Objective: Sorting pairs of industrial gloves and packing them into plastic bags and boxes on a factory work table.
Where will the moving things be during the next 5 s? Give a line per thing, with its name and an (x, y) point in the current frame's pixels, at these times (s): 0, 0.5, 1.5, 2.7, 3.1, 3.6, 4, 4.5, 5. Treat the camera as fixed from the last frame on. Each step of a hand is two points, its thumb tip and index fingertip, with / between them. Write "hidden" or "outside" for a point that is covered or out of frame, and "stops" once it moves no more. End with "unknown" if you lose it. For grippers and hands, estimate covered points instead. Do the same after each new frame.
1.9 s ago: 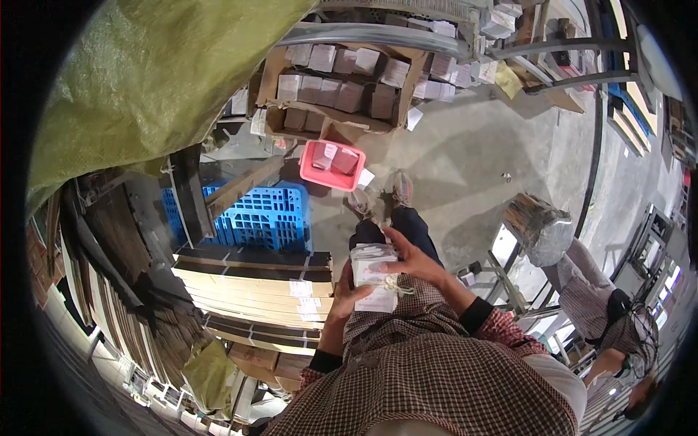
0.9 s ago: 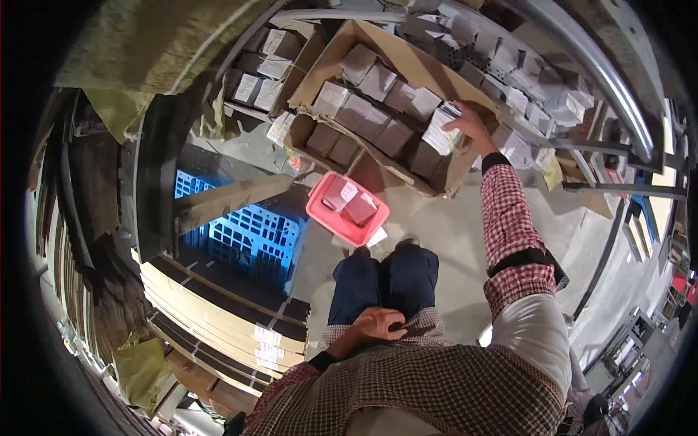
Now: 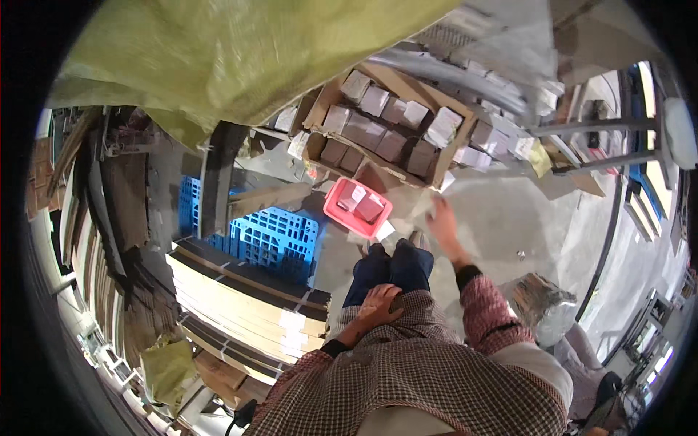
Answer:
thick stack of red-printed labels: hidden hidden outside (468, 435) (464, 416) (465, 435) (468, 429) (469, 433) outside
clear plastic bag: hidden outside outside (462, 435) (453, 416) (461, 434) (459, 429) (459, 431) (466, 433)
left hand: (403, 308)/(401, 293) (403, 366)/(409, 355) outside (473, 420)/(483, 411) (466, 387)/(469, 379) (474, 415)/(477, 404) (482, 419)/(485, 407) (485, 427)/(487, 418) (481, 429)/(487, 419)
right hand: (429, 213)/(434, 197) (444, 376)/(443, 376) (378, 432)/(375, 430) outside/(462, 435) (461, 428)/(460, 425) outside (466, 432)/(464, 428) (468, 431)/(466, 425) outside/(476, 433)

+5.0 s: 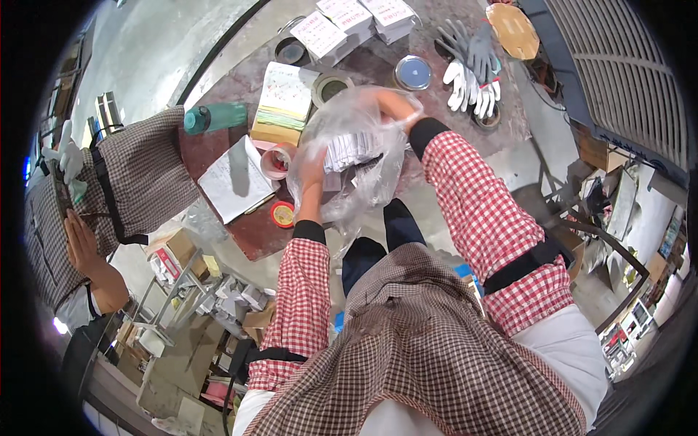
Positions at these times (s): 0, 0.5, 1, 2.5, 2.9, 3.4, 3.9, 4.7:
thick stack of red-printed labels: (351, 149) (371, 153) (365, 164) (282, 306) (301, 394) (361, 412) (319, 404) (310, 318)
clear plastic bag: (351, 156) (368, 157) (360, 155) (359, 192) stops
pale tie string: hidden hidden hidden (291, 189) (320, 342) (327, 377) (331, 394) (329, 329)
left hand: (319, 151)/(307, 148) (372, 141)/(357, 135) (372, 140)/(358, 132) (278, 331)/(270, 296) (316, 403)/(304, 388) (379, 419)/(366, 406) (327, 397)/(334, 389) (330, 332)/(329, 333)
right hand: (354, 112)/(349, 108) (395, 125)/(389, 126) (391, 141)/(388, 139) (300, 188)/(290, 181) (302, 338)/(300, 338) (348, 406)/(350, 405) (314, 398)/(312, 387) (310, 314)/(309, 312)

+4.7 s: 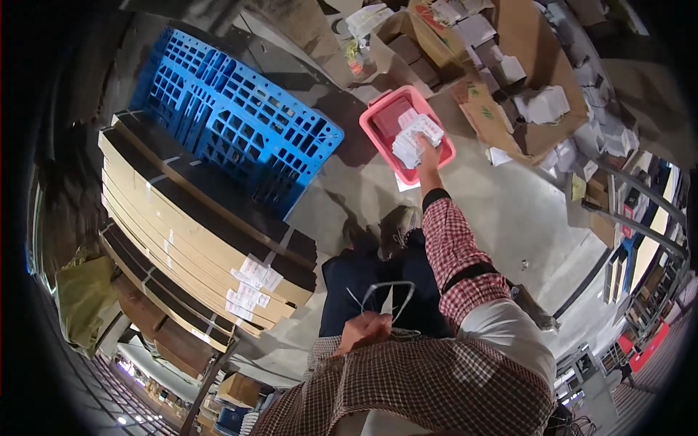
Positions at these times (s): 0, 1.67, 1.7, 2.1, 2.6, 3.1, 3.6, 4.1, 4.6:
left hand: (385, 324)/(385, 319) outside outside outside outside outside outside outside outside
right hand: (417, 136)/(421, 130) outside outside (406, 433)/(402, 429) outside outside outside outside outside

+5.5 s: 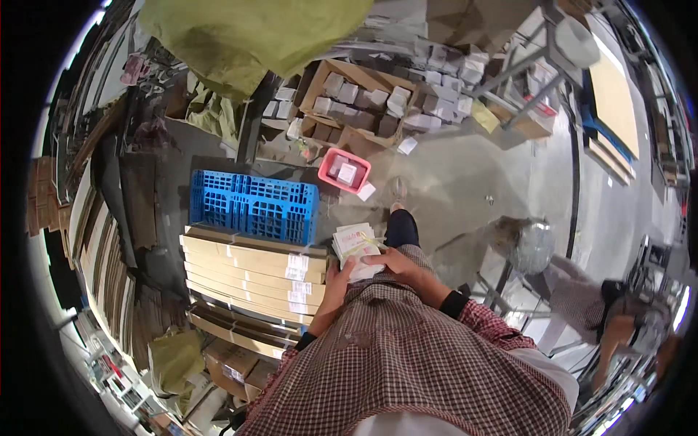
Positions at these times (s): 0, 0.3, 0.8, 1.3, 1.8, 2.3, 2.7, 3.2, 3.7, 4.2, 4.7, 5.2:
label bundle with yellow tie: (358, 250) (400, 171) (389, 135) (378, 122) (396, 113) (401, 121) hidden hidden hidden hidden hidden hidden
clear plastic bag: (482, 404) (482, 404) (482, 404) (482, 404) (482, 404) (482, 404) (482, 404) (482, 404) (482, 404) (475, 408) outside outside
left hand: (352, 260)/(353, 255) (382, 261)/(377, 261) (391, 271)/(391, 271) (380, 262)/(379, 262) (371, 245)/(370, 246) (369, 249)/(367, 248) (380, 237)/(373, 233) (408, 327)/(410, 319) (463, 371)/(470, 358) (472, 403)/(477, 401) outside outside
right hand: (370, 255)/(362, 254) (407, 199)/(402, 180) (393, 135)/(391, 137) (377, 123)/(379, 125) (384, 126)/(386, 128) (436, 218)/(438, 217) (418, 306)/(416, 307) (330, 352)/(330, 351) (343, 398)/(344, 397) (465, 417)/(469, 420) outside outside

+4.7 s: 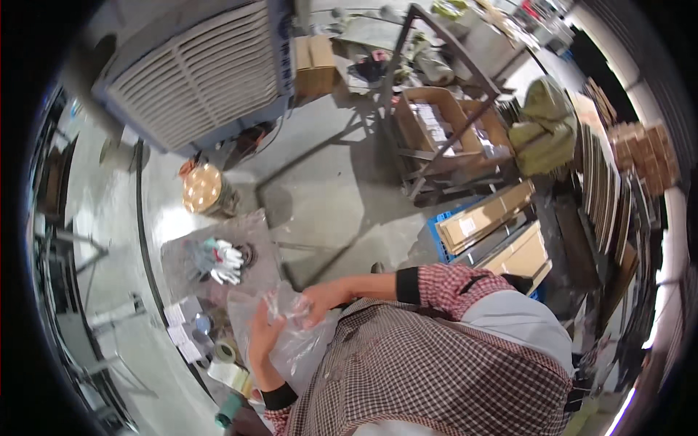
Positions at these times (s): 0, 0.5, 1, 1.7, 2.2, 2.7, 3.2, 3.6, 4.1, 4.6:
clear plastic bag: (284, 332) (435, 236) (465, 217) (495, 252) (486, 238) stops
left hand: (281, 320)/(271, 304) (449, 211)/(448, 210) (480, 207)/(490, 191) (432, 227)/(425, 222) (427, 227)/(421, 224) (384, 257)/(384, 266) (308, 221)/(274, 220) (291, 218)/(295, 220) (262, 170)/(265, 174) (269, 181)/(276, 187)
right hand: (294, 307)/(288, 317) (454, 219)/(461, 189) (490, 217)/(487, 216) (509, 251)/(509, 257) (478, 243)/(479, 248) (423, 182)/(426, 183) (265, 243)/(267, 270) (299, 198)/(303, 207) (233, 159)/(235, 158) (221, 257)/(217, 275)

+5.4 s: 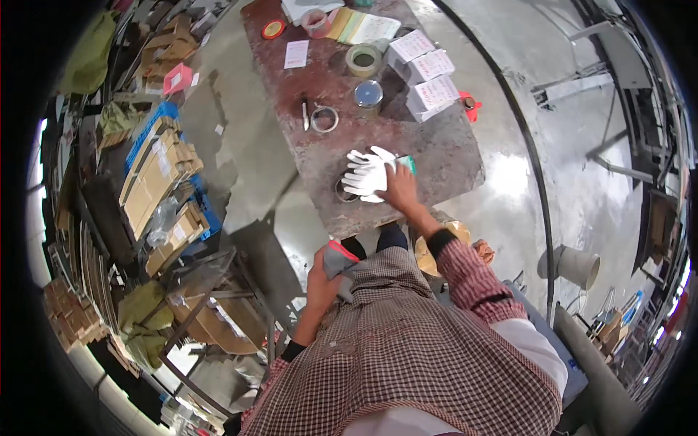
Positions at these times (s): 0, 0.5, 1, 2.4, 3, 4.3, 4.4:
grey gloves with red cuffs: (340, 264) (331, 279) (277, 231) (100, 101) (109, 50) hidden hidden
white gloves with green cuffs: (373, 173) (367, 174) (317, 240) (89, 85) (118, 28) hidden hidden
left hand: (342, 274)/(326, 246) (335, 286)/(316, 266) (274, 248)/(268, 232) (98, 93)/(101, 90) (109, 54)/(106, 53) unknown
right hand: (376, 194)/(380, 165) (389, 176)/(388, 171) (343, 239)/(340, 233) (93, 89)/(92, 83) (115, 30)/(119, 28) unknown

